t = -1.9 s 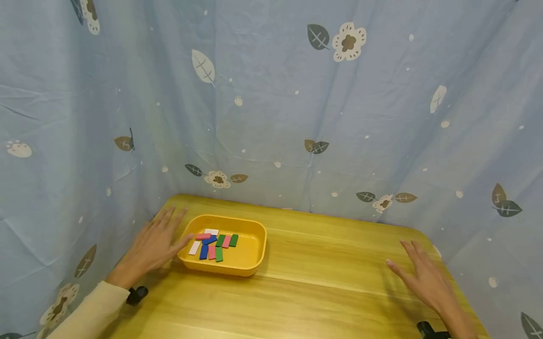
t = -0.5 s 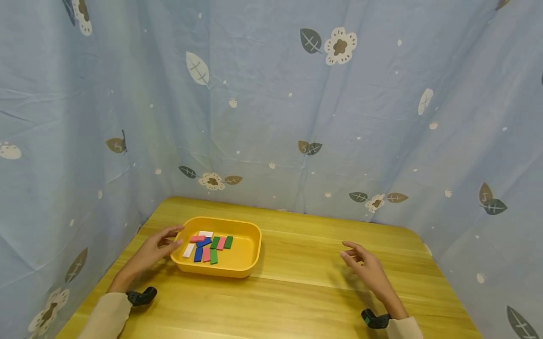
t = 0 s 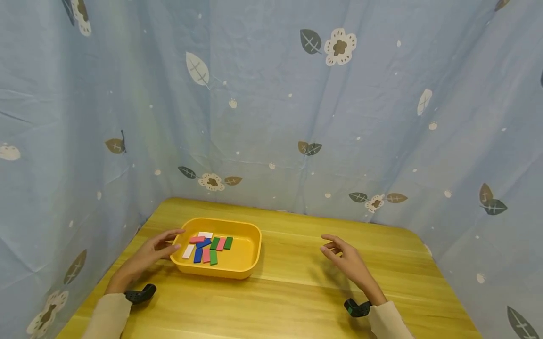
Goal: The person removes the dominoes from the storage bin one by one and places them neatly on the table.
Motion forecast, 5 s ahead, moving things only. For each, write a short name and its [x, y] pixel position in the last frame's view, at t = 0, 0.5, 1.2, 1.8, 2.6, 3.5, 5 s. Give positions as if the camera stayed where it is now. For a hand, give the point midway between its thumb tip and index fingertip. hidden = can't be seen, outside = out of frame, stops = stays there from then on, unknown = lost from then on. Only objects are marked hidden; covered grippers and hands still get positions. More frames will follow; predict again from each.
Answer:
right hand: [318, 243] [290, 236] [256, 232] [233, 241] [223, 245] [222, 235] [223, 247]

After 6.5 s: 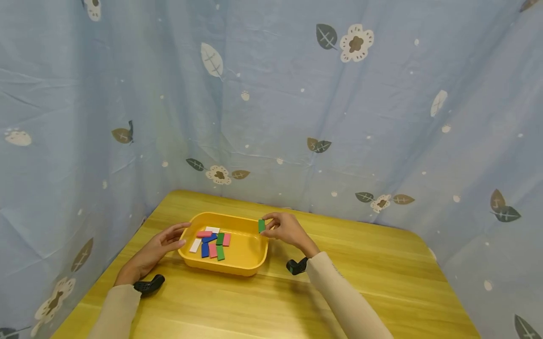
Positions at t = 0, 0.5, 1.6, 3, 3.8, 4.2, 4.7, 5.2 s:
dark green domino: [261, 226] [286, 225] [301, 236] stops
right hand: [258, 227] [282, 227] [298, 237] [295, 230] [256, 228] [239, 233] [225, 245] [223, 255]

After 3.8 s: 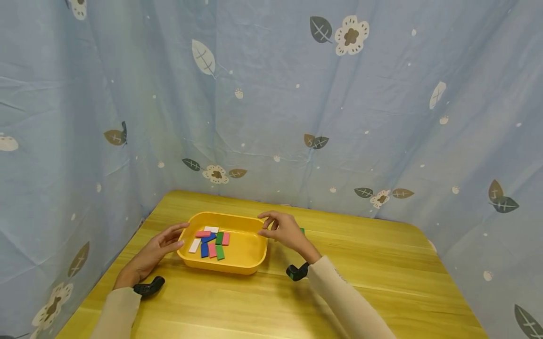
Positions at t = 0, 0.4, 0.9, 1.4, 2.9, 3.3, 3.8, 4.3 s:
light green domino: [220, 252] [220, 252] [220, 252] [220, 252] [220, 252] [224, 240] [250, 227] [281, 225]
right hand: [254, 226] [237, 231] [224, 244] [221, 254] [217, 254] [221, 243] [246, 229] [278, 227]

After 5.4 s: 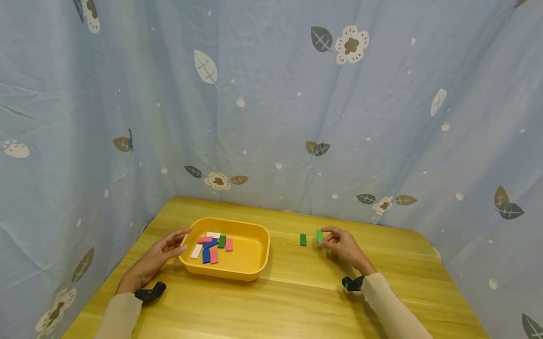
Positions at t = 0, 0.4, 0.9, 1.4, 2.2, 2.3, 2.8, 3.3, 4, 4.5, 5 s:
right hand: [317, 237] [317, 240] [313, 241] [312, 241] [303, 231] [299, 230] [271, 228] [250, 230] [223, 246] stops

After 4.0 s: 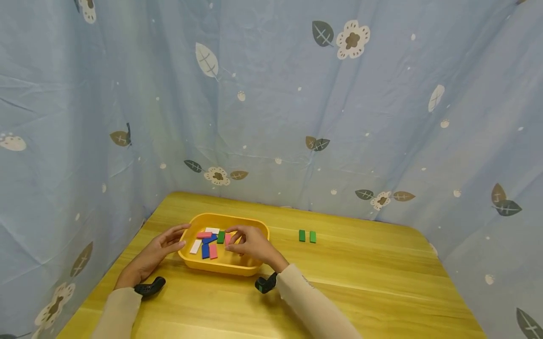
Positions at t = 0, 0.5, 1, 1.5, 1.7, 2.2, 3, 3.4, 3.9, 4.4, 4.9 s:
pink domino: [227, 239] [227, 239] [229, 240] [228, 241] [227, 242] [228, 241] [239, 231] [252, 228] [274, 229] [300, 231] [317, 235]
right hand: [222, 241] [220, 243] [224, 243] [225, 243] [224, 244] [225, 243] [235, 233] [249, 230] [272, 229] [298, 231] [316, 236]

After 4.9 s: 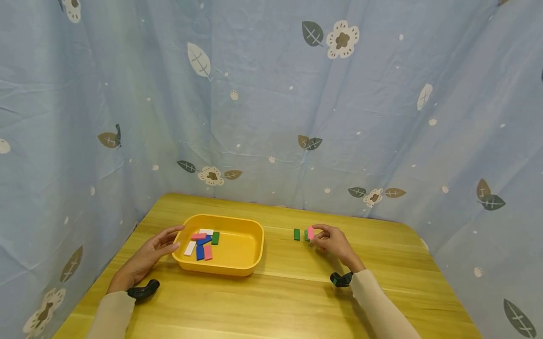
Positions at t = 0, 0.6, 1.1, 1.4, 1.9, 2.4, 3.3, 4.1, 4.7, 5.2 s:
right hand: [310, 234] [318, 236] [318, 237] [316, 237] [316, 236] [304, 227] [252, 225] [212, 247] [202, 255] [203, 254]

